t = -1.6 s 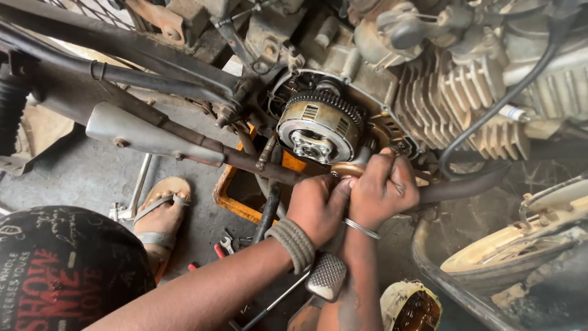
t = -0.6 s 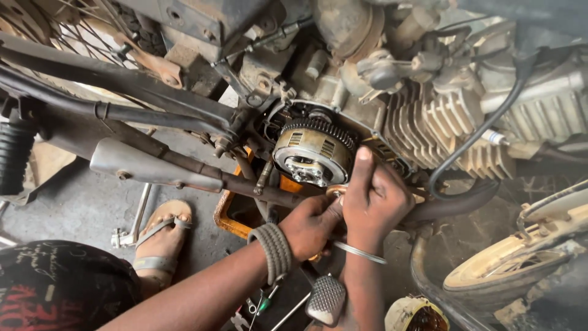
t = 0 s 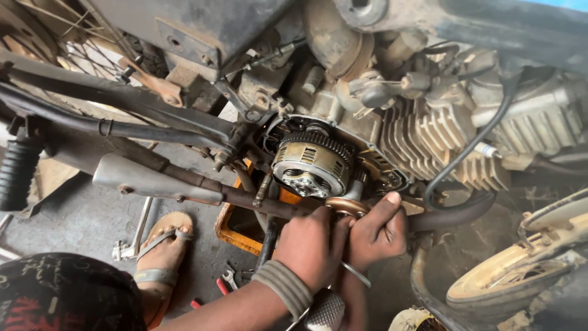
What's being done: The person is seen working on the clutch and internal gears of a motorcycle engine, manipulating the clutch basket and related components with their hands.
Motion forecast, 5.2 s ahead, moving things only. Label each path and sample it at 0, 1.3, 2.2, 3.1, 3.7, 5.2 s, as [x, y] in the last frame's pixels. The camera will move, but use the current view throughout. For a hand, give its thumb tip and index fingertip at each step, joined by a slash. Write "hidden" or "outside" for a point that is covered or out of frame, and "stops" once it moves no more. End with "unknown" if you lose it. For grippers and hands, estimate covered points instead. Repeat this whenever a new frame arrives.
clutch basket with toothed gear ring: [311, 165] [321, 159] [315, 157] [319, 163] [324, 167] [318, 163]
round copper-coloured rotor: [346, 207] [359, 212] hidden hidden [346, 211] [343, 199]
left hand: [348, 221]/[327, 227] [314, 208]/[317, 185] [313, 179]/[296, 123] [311, 189]/[343, 142] [311, 189]/[342, 146] [303, 187]/[331, 141]
right hand: [395, 193]/[372, 206] [386, 209]/[389, 196] [316, 169]/[348, 140] [349, 190]/[354, 143] [352, 186]/[363, 195] [366, 165]/[358, 184]

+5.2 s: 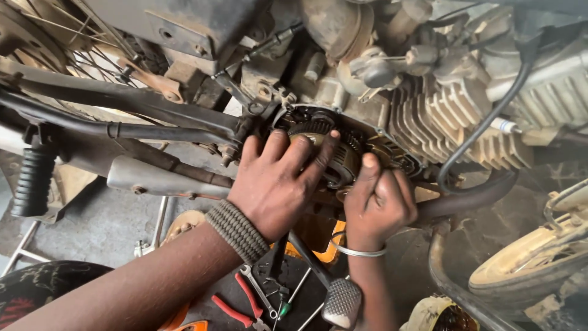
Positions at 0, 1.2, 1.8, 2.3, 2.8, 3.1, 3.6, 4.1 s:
clutch basket with toothed gear ring: [323, 154] [338, 160] [342, 156] [339, 161] [336, 161] [337, 156] [329, 161] [332, 157]
round copper-coloured rotor: [349, 194] hidden hidden [366, 206] [362, 202] [362, 195] [358, 200] [352, 206]
left hand: [307, 182]/[334, 131] [322, 212]/[340, 135] [318, 189]/[343, 133] [319, 193]/[341, 136] [322, 191]/[333, 132] [324, 186]/[331, 126] [322, 200]/[323, 127] [312, 178]/[328, 126]
right hand: [374, 154]/[368, 175] [349, 174]/[373, 197] [349, 169]/[374, 196] [381, 169]/[385, 200] [395, 179]/[390, 202] [403, 178]/[391, 204] [361, 165]/[369, 184] [346, 166]/[380, 195]

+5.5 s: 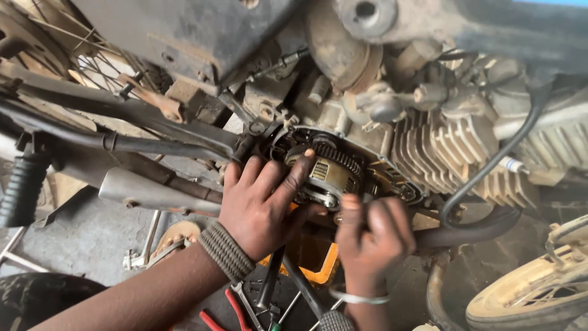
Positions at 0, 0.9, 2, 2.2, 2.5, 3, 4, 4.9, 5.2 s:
clutch basket with toothed gear ring: [323, 177] [318, 171] [316, 174] [315, 173] [315, 173] [315, 178] hidden [327, 212] [335, 214]
round copper-coloured rotor: [345, 218] [340, 216] [337, 215] hidden hidden hidden hidden [354, 241] [363, 254]
left hand: [316, 211]/[309, 149] [313, 207]/[303, 144] [299, 174]/[294, 142] [298, 174]/[296, 143] [299, 177]/[298, 143] [302, 209]/[300, 148] [343, 229]/[344, 171] [330, 243]/[314, 162] [319, 239]/[308, 169]
right hand: [350, 193]/[359, 215] [336, 184]/[358, 201] [337, 183]/[356, 181] [312, 195]/[345, 155] [316, 191]/[348, 156] [321, 190]/[357, 208] [344, 161]/[347, 166] [396, 221]/[381, 229] [403, 242]/[389, 246]

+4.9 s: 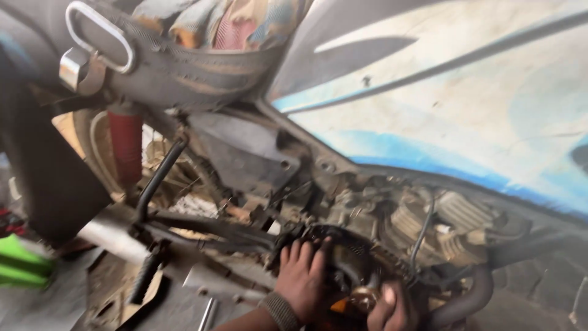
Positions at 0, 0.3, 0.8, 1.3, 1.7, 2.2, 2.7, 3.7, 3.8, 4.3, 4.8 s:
left hand: [343, 294]/[327, 234] [335, 293]/[324, 241] [332, 296]/[322, 242] [336, 299]/[322, 242] [340, 296]/[319, 241] [336, 300]/[317, 242] [327, 292]/[320, 255] [341, 289]/[319, 244] [341, 293]/[319, 245] [348, 306]/[324, 301] [362, 301]/[379, 302]
right hand: [389, 278]/[382, 288] [392, 289]/[387, 299] [337, 283]/[365, 289] [352, 279]/[369, 293] [392, 275]/[382, 277] [340, 276]/[367, 292] [349, 271]/[369, 295] [382, 272]/[384, 297] [376, 267]/[377, 286] [362, 261]/[369, 270] [355, 261]/[369, 279]

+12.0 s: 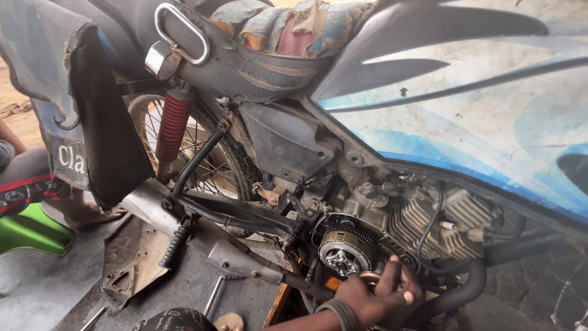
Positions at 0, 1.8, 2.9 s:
left hand: [411, 296]/[383, 282] [403, 293]/[374, 300] [404, 285]/[377, 292]
right hand: [394, 300]/[387, 310] [387, 267]/[386, 286] unknown

